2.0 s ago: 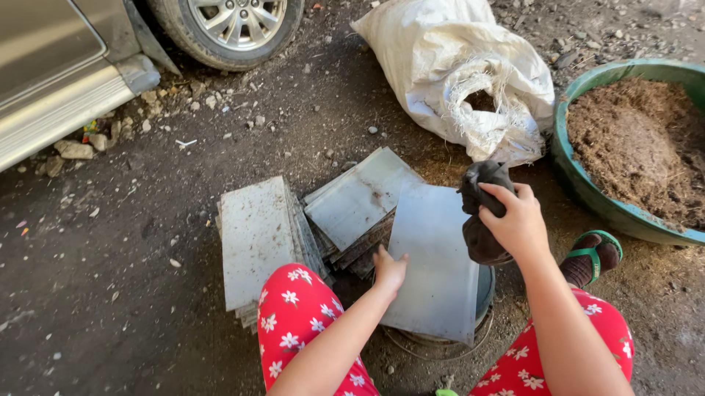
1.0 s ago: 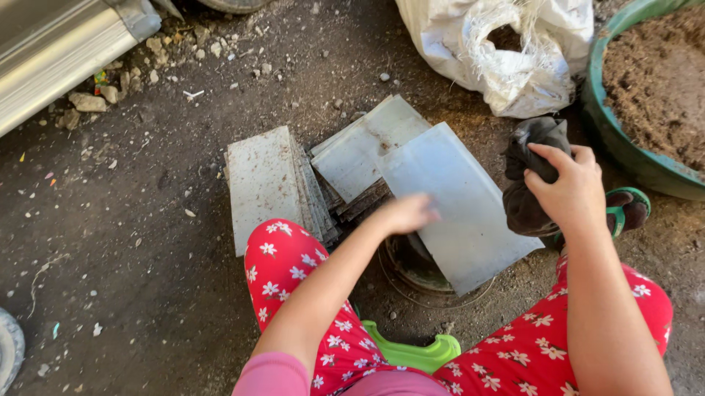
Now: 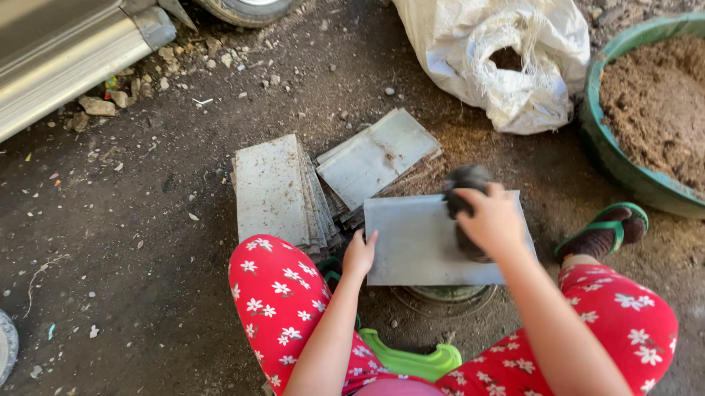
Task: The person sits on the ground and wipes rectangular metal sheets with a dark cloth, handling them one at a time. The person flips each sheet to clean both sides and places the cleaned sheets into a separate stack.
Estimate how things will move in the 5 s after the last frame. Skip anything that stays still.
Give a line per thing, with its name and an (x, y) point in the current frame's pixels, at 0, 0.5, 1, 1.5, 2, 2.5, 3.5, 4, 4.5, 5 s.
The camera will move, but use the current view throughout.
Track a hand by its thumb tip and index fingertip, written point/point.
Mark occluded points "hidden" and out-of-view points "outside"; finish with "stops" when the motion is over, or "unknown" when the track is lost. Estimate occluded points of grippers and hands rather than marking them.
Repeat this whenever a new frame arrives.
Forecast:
clean rectangular metal sheet: (446, 240) (443, 230) (437, 217) (434, 216) (441, 213) (442, 203) (438, 195) (454, 209) (448, 220) (429, 224)
dark cloth: (469, 209) (496, 186) (521, 159) (517, 214) (550, 239) (417, 224) (531, 147) (528, 204) (577, 214) (469, 187)
left hand: (378, 234)/(364, 231) (377, 226)/(372, 229) (363, 223)/(366, 227) (361, 223)/(362, 226) (360, 214)/(362, 217) (371, 217)/(372, 216) (367, 214)/(370, 211) (364, 220)/(368, 217) (360, 233)/(363, 220) (367, 220)/(374, 222)
right hand: (463, 216)/(460, 192) (462, 189)/(464, 173) (515, 163)/(513, 147) (496, 225)/(496, 206) (562, 219)/(580, 209) (394, 237)/(381, 221) (519, 158)/(513, 130) (545, 186)/(547, 161) (585, 205)/(587, 181) (502, 177)/(502, 154)

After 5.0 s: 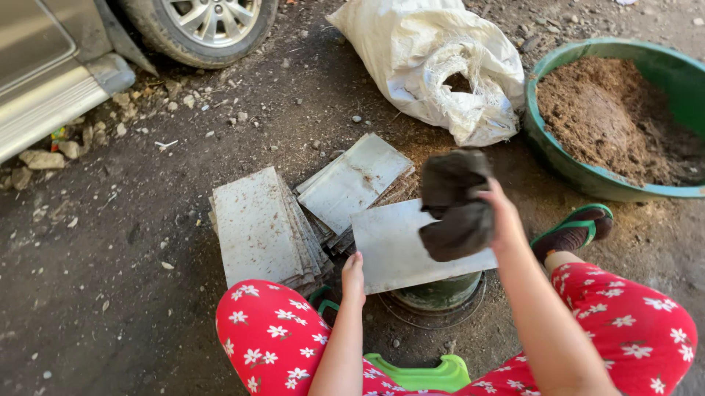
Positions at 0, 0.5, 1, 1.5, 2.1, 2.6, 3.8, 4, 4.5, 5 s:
clean rectangular metal sheet: (419, 244) (425, 238) (427, 240) (413, 241) (440, 242) (428, 244) (477, 224) (477, 224) (484, 230) (471, 236)
dark cloth: (455, 206) (433, 218) (523, 185) (471, 240) (394, 238) (517, 163) (519, 154) (549, 149) (549, 149) (532, 162)
left hand: (359, 248)/(365, 249) (361, 258)/(364, 257) (357, 256)/(360, 257) (355, 249)/(353, 246) (356, 261)/(353, 262) (360, 269)/(359, 273) (472, 109)/(456, 98) (481, 130)/(482, 108) (452, 201)/(437, 169) (398, 216)/(367, 214)
right hand: (483, 194)/(479, 173) (415, 230)/(409, 215) (516, 191)/(513, 175) (452, 258)/(443, 239) (373, 258)/(361, 244) (513, 168)/(509, 153) (516, 173)/(509, 157) (540, 154)/(537, 135) (543, 155)/(541, 136) (523, 166)/(519, 149)

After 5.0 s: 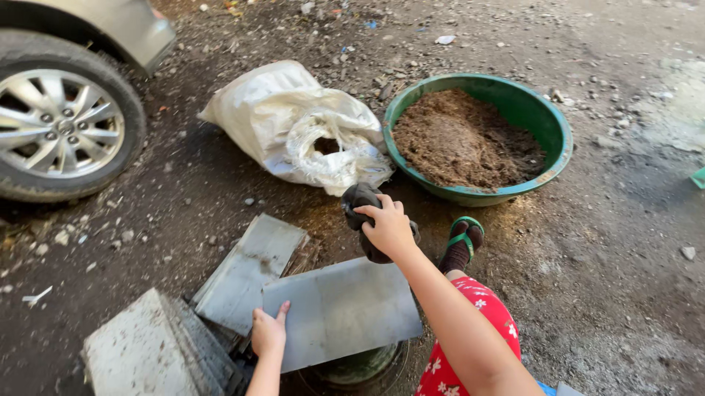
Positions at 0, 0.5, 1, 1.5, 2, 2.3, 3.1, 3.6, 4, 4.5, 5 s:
clean rectangular metal sheet: (342, 311) (316, 352) stops
dark cloth: (372, 220) (333, 299) stops
left hand: (289, 302)/(260, 311) (266, 344)/(252, 346) (268, 344)/(269, 347) (269, 346)/(274, 349) stops
right hand: (366, 226)/(357, 212) (318, 330)/(304, 314) stops

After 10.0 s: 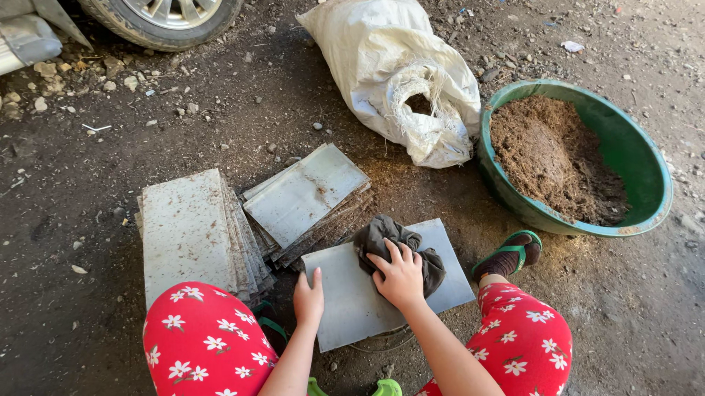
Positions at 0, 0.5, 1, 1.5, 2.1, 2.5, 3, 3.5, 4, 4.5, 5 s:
clean rectangular metal sheet: (380, 288) (380, 284) (368, 272) (368, 275) (367, 282) (371, 266) (352, 243) (330, 200) (336, 155) (338, 173) (507, 247)
dark cloth: (398, 252) (474, 241) (350, 288) (476, 227) (418, 226) (441, 195) (448, 188) (429, 227) (352, 273) (397, 256) (397, 265)
left hand: (318, 270)/(307, 271) (312, 272)/(303, 286) (295, 276)/(291, 287) (294, 272)/(291, 278) (293, 273)/(292, 277) (305, 248)/(305, 245) (290, 249)/(286, 247) (248, 245)/(244, 255) (267, 231)/(265, 221) (275, 237)/(271, 228) (339, 247)/(354, 232)
right hand: (377, 271)/(370, 254) (453, 229)/(451, 217) (337, 310)/(325, 293) (455, 224)/(452, 210) (390, 227)/(385, 220) (445, 195)/(433, 180) (441, 198)/(431, 184) (460, 207)/(449, 196) (369, 247)/(368, 232) (396, 255)/(402, 231) (533, 320)/(530, 302)

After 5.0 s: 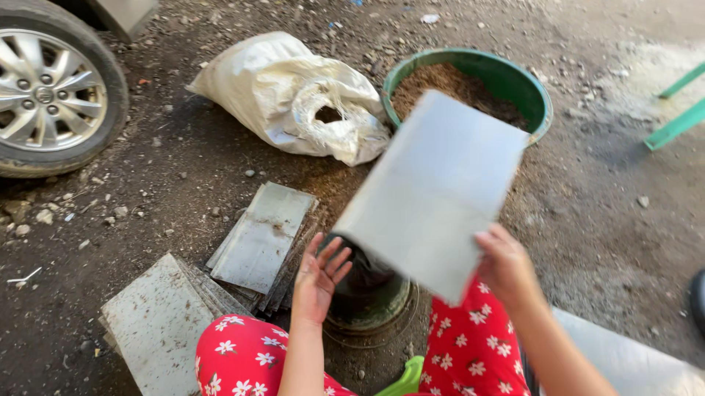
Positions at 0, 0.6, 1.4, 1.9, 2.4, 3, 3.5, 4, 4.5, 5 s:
clean rectangular metal sheet: (434, 192) (672, 381) (635, 394) outside hidden hidden hidden hidden hidden hidden
dark cloth: (361, 267) (361, 267) (361, 267) (361, 267) (361, 267) (370, 234) stops
stained rectangular metal sheet: (262, 236) (262, 236) (262, 236) (262, 236) (262, 236) (265, 235) (278, 246) (225, 220) (234, 210) (224, 222)
left hand: (308, 261)/(317, 243) (263, 289)/(266, 278) (263, 310)/(264, 302) (284, 302)/(283, 296) (271, 284)/(270, 285) (263, 276)/(260, 281) (292, 279)/(292, 283) (226, 238)/(220, 240) (234, 233)/(227, 236) (208, 248)/(203, 247)
right hand: (482, 238)/(475, 226) outside/(660, 388) (554, 295)/(563, 291) (558, 344)/(556, 337) (431, 224)/(433, 204) (345, 261)/(339, 247) (342, 261)/(337, 247) (342, 260)/(337, 247) (343, 260)/(338, 248) (346, 254)/(339, 236)

